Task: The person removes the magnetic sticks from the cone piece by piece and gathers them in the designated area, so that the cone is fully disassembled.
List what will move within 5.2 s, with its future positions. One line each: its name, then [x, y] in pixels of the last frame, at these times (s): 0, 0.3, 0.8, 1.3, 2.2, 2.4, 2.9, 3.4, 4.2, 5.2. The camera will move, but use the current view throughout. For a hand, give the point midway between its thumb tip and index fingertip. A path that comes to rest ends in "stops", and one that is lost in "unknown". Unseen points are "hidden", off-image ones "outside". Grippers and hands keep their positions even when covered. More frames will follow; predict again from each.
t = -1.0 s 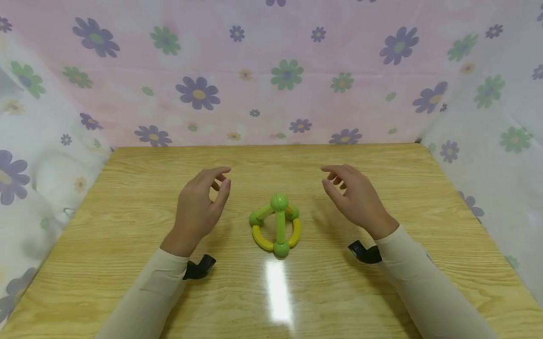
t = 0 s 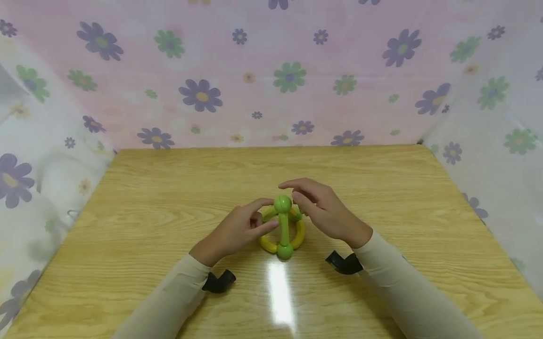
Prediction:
green magnetic ball: [283, 203] [283, 203] [283, 204] [283, 204] [291, 191] [302, 182] [309, 183] [309, 183] [308, 186] [307, 192]
right hand: [291, 191] [288, 197] [282, 208] [282, 208] [291, 191] [301, 183] [309, 183] [310, 183] [313, 185] [300, 219]

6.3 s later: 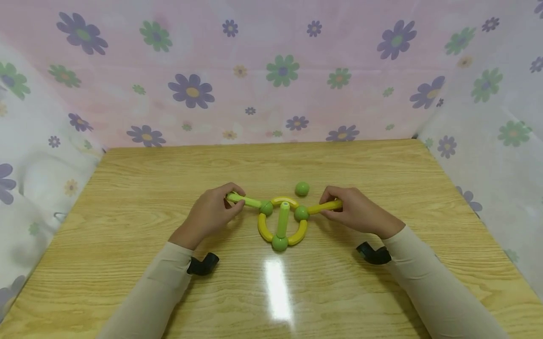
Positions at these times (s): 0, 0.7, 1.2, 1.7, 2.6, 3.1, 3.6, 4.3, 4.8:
light green straight stick: [283, 220] [283, 220] [283, 220] [283, 220] [282, 221] [286, 220] [286, 215] [351, 174] [349, 179]
light green straight stick: [244, 201] [240, 209] stops
yellow straight stick: [324, 207] [322, 214] [321, 215] [331, 219] stops
left hand: [249, 201] [243, 213] [244, 213] [262, 214] [283, 243] stops
right hand: [326, 212] [327, 219] [327, 219] [314, 209] [287, 217] [294, 217] [299, 208] [357, 155] [349, 168]

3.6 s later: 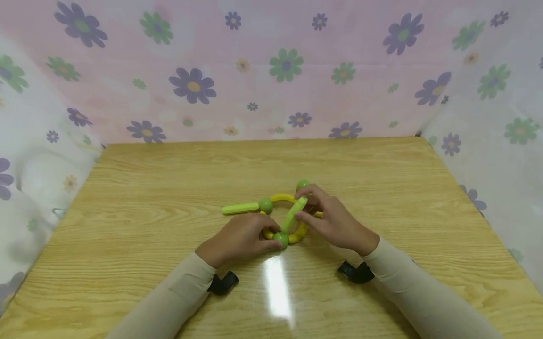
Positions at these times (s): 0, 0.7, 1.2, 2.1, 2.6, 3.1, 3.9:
light green straight stick: [294, 214] [355, 171] [350, 177] [347, 187] stops
right hand: [302, 206] [361, 152] [353, 166] [348, 180] [346, 185] [346, 185] [348, 181]

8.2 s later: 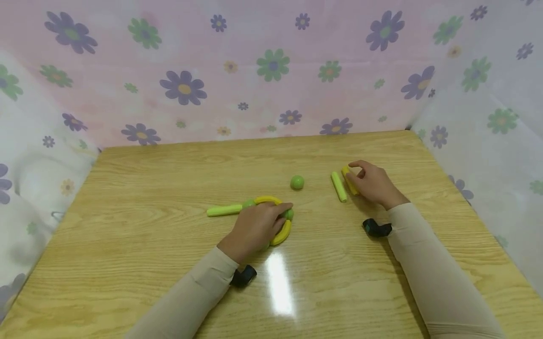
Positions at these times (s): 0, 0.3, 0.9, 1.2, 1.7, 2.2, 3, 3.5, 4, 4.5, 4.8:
light green straight stick: [225, 210] [225, 210] [233, 199] [236, 195] [242, 188] [261, 192] [263, 203] [269, 208] [276, 215] [289, 205] [317, 179]
green magnetic ball: [248, 204] [248, 205] [249, 207] [249, 208] [254, 209] [261, 214] stops
green magnetic ball: [288, 215] [288, 215] [284, 213] [281, 221] [263, 247] [248, 254] stops
green magnetic ball: hidden [264, 244] [262, 242] [252, 245] hidden hidden hidden hidden hidden hidden hidden
yellow curved stick: [269, 200] [269, 200] [269, 199] [269, 203] [266, 220] [262, 232] [263, 238] stops
yellow curved stick: hidden hidden [247, 232] [243, 233] [246, 222] [250, 211] [251, 214] hidden hidden hidden hidden
yellow curved stick: [283, 234] [283, 234] [282, 235] [274, 242] [241, 252] [232, 251] stops
left hand: [295, 213] [283, 203] [254, 211] [254, 210] [257, 209] [264, 214] [265, 217] stops
right hand: [352, 170] [345, 165] [289, 207] [286, 218] [271, 248] [264, 256] [265, 205] [269, 212] [275, 220] [287, 208] [318, 176]

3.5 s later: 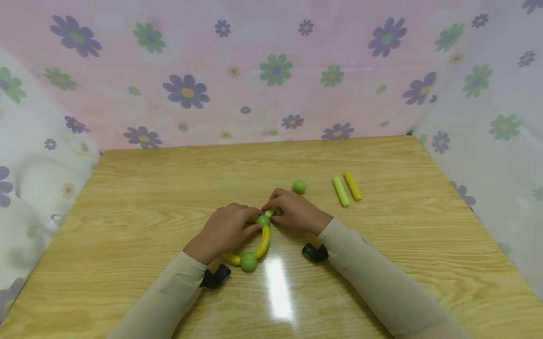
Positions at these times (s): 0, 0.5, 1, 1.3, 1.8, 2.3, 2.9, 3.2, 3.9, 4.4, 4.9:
light green straight stick: [271, 212] [278, 219] [291, 209] [320, 183] [369, 164] [363, 177] [359, 185] stops
left hand: [268, 223] [269, 224] [268, 224] [268, 224] [268, 223] [268, 223] [268, 223] [263, 218] [255, 217] stops
right hand: [270, 216] [277, 224] [289, 212] [320, 180] [373, 159] [367, 177] [363, 180] [366, 174] [295, 210] [264, 217] [265, 223]

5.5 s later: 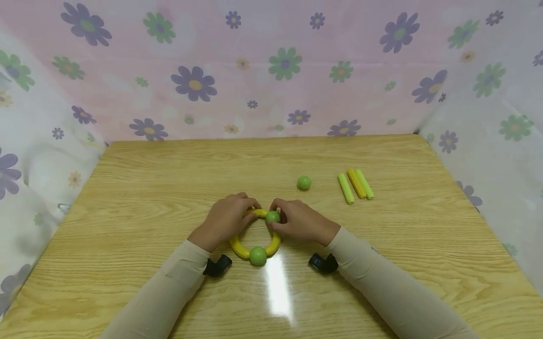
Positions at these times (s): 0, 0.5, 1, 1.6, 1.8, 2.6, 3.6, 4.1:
green magnetic ball: [272, 218] [275, 219] [276, 217] [286, 231] [288, 238] [289, 254] stops
green magnetic ball: [258, 256] [261, 256] [258, 253] [251, 251] [248, 251] [249, 249] [249, 243] [247, 241]
yellow curved stick: [275, 243] [277, 242] [275, 243] [273, 253] [270, 259] [269, 264] [267, 261] [265, 258]
yellow curved stick: [257, 213] [259, 213] [257, 209] [255, 205] [254, 205] [267, 206] [293, 206] [327, 213]
yellow curved stick: [239, 249] [241, 248] [239, 247] [237, 243] [235, 243] [239, 237] [243, 232] [242, 230]
left hand: [264, 215] [265, 215] [262, 210] [258, 207] [255, 206] [260, 212] [267, 208] [265, 206]
right hand: [274, 221] [276, 221] [277, 220] [288, 236] [290, 243] [290, 217] [299, 210] [334, 217]

